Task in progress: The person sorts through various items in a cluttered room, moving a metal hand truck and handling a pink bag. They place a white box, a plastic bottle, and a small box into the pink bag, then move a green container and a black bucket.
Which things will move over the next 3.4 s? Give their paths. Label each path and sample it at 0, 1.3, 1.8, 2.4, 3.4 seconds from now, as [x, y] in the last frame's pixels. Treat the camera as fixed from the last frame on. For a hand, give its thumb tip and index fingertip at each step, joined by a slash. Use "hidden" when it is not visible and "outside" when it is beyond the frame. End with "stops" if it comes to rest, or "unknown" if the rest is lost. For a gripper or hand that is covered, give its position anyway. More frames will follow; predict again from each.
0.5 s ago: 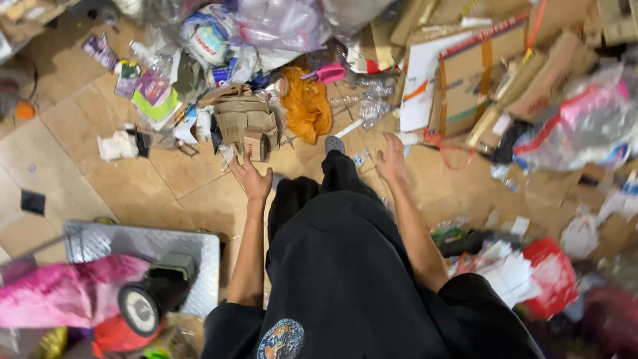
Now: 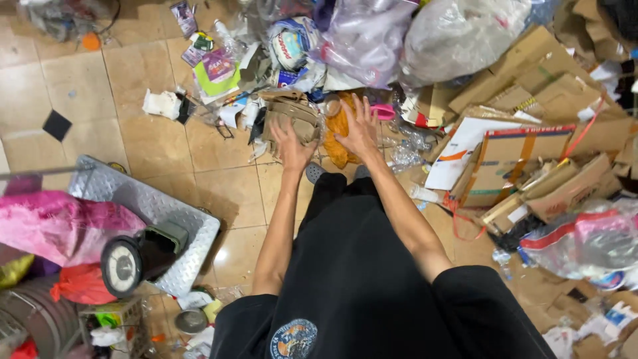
left hand: [316, 141]/[289, 114] [211, 145]/[195, 140] [135, 136]/[121, 128] [55, 65]/[40, 51] outside
right hand: [334, 137]/[342, 99] [317, 60]/[320, 37] [265, 60]/[273, 44] [243, 77]/[256, 73] outside

